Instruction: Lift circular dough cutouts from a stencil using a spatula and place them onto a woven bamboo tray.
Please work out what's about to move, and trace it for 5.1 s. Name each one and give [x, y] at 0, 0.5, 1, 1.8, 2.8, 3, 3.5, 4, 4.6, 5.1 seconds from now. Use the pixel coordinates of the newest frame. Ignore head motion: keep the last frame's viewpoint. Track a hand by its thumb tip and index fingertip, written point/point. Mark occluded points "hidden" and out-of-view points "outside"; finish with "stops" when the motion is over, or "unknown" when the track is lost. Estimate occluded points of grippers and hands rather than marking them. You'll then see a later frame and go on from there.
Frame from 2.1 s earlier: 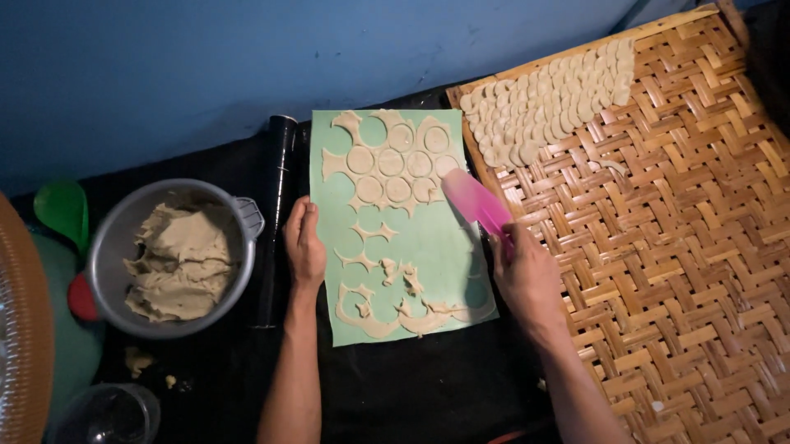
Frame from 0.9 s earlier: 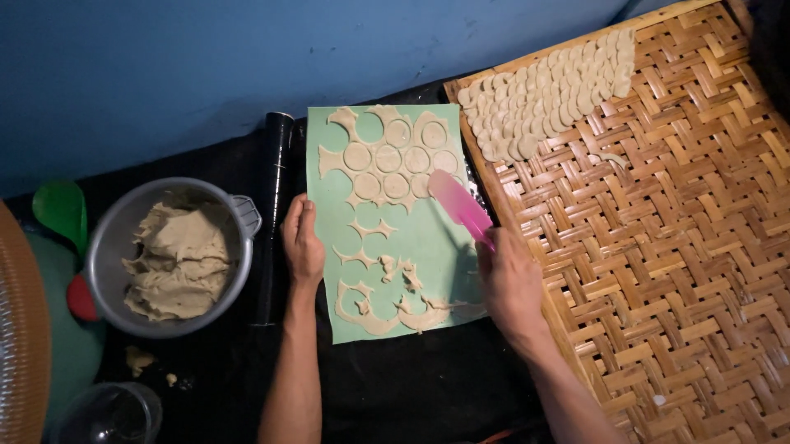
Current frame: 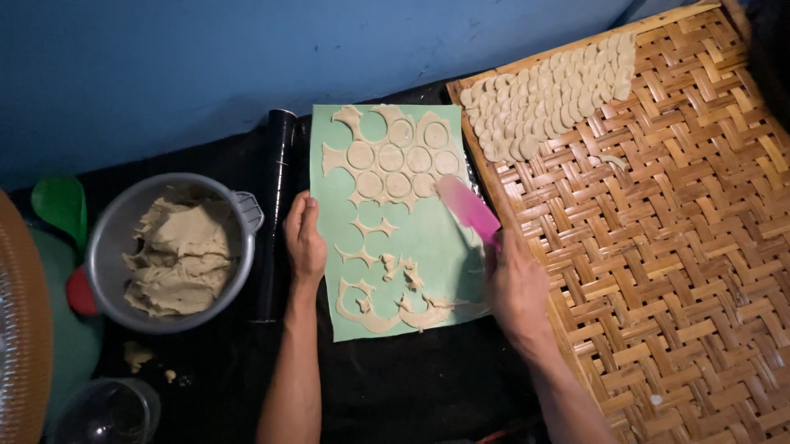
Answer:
pink spatula: [469, 208] [466, 201] [483, 205] [457, 204] [481, 220] [466, 225] [486, 216] [457, 251] [483, 228] [561, 184]
round dough cutout: [423, 185] [423, 185] [423, 185] [422, 188] [451, 196] [432, 207] [443, 210] [443, 210] [445, 211] [535, 154]
star-shaped dough scrap: [411, 201] [411, 201] [411, 201] [411, 201] [437, 203] [416, 221] stops
right hand: [485, 247]/[499, 242] [483, 240]/[495, 236] [502, 244]/[515, 245] [480, 237]/[488, 231] [515, 257]/[506, 264] [495, 259]/[492, 271] [503, 254]/[517, 253] [488, 282]/[499, 277] [504, 259]/[515, 254] [569, 226]/[572, 225]

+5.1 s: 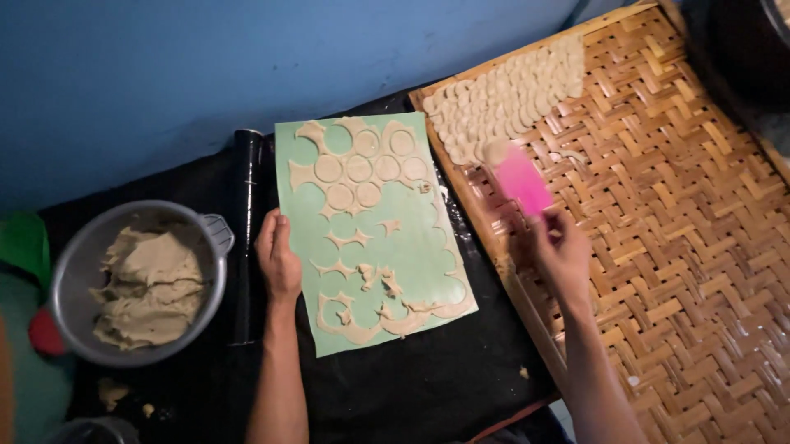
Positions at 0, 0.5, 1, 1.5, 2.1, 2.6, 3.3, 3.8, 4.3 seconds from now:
pink spatula: [522, 180] [537, 168] [444, 206] [408, 206] [402, 209] [434, 216] [544, 158] [561, 154] [419, 208]
round dough cutout: [368, 194] [368, 194] [368, 194] [368, 194] [363, 199] [396, 197] [519, 132] [511, 138] [511, 138]
right hand: [533, 219]/[536, 218] [547, 200]/[555, 203] [469, 242]/[475, 232] [435, 241]/[442, 236] [428, 239]/[430, 237] [460, 247]/[454, 255] [554, 191]/[555, 193] [572, 188]/[591, 172] [446, 240]/[452, 230]

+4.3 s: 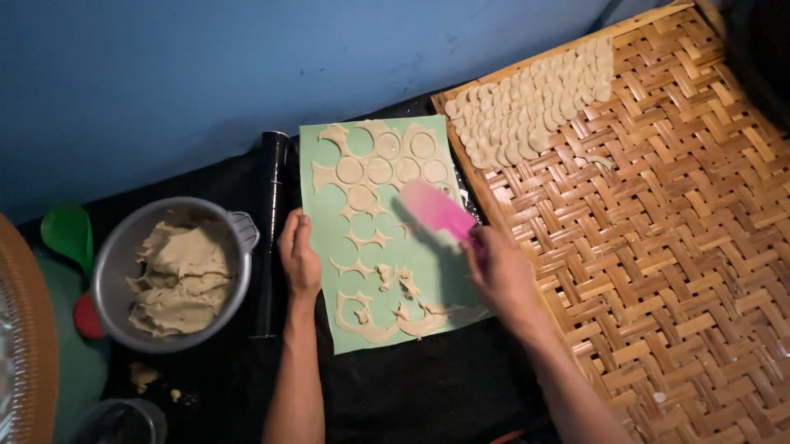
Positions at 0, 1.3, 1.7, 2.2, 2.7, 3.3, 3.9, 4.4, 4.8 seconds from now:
pink spatula: [438, 211] [401, 211] [395, 208] [394, 215] [463, 215] [545, 179] [581, 157] [581, 156] [454, 197]
round dough cutout: [359, 199] [359, 199] [357, 198] [358, 203] [430, 194] [525, 153] [554, 132] [545, 135] [545, 135]
right hand: [464, 244]/[471, 234] [422, 245]/[434, 242] [416, 239]/[428, 237] [422, 247]/[424, 254] [491, 252]/[485, 259] [557, 217]/[554, 219] [587, 191]/[594, 187] [586, 196]/[596, 197] [474, 231]/[486, 225]

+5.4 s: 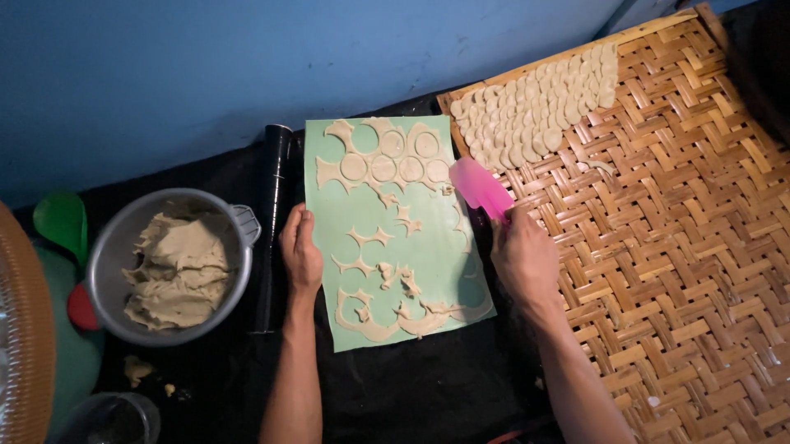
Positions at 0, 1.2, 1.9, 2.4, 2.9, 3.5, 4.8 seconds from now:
pink spatula: [483, 189] [472, 188] [573, 165] [595, 151] [613, 152] [457, 201] [441, 186]
round dough cutout: [437, 170] [437, 164] [555, 138] [577, 123] [566, 129] stops
right hand: [496, 220]/[512, 220] [495, 220]/[490, 225] [581, 200]/[579, 203] [598, 185]/[594, 189] [619, 189]/[627, 192] [478, 232]/[488, 222] [462, 221]/[468, 221]

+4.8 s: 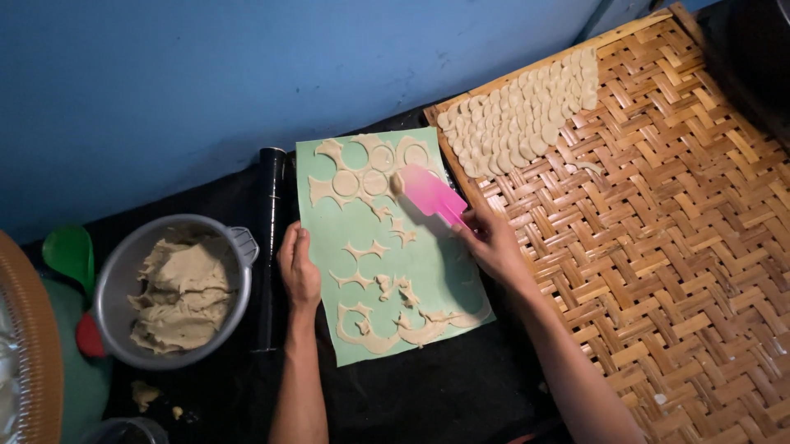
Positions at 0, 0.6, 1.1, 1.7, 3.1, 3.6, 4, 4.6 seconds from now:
pink spatula: [433, 195] [446, 198] [550, 169] [586, 143] [420, 197] stops
round dough cutout: [397, 183] [412, 179] [529, 143] [560, 121] [561, 130] stops
right hand: [456, 227]/[462, 227] [477, 231]/[469, 237] [564, 204]/[563, 206] [594, 178]/[598, 180] [444, 224]/[451, 224] [435, 224]/[442, 221] [446, 228]/[441, 233] [440, 222]/[446, 220]

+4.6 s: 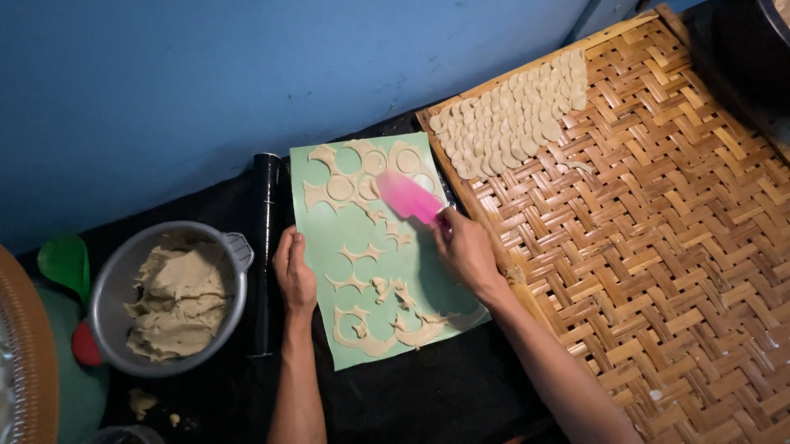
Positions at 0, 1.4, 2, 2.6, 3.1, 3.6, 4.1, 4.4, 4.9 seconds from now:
pink spatula: [410, 197] [391, 198] [403, 224] [407, 201] [411, 205] [559, 200] [607, 210] [612, 186] [595, 143]
green sheet with cut dough: [386, 249] [384, 249] [386, 250] [388, 252] [389, 249] [406, 250] [477, 268] stops
round dough cutout: [368, 187] [368, 187] [368, 187] [371, 188] [375, 183] [528, 167] [585, 172] [589, 151] [578, 116]
left hand: [297, 235]/[311, 227] [296, 235]/[310, 229] [297, 236]/[312, 230] [299, 238]/[312, 231] [300, 237]/[312, 229] [319, 233]/[333, 220] [398, 231]/[410, 227] stops
right hand: [434, 225]/[441, 223] [414, 229]/[427, 230] [434, 250]/[439, 247] [430, 228]/[436, 225] [437, 234]/[431, 239] [579, 249]/[567, 250] [619, 257]/[606, 258] [617, 228]/[613, 227] [601, 178]/[603, 178]

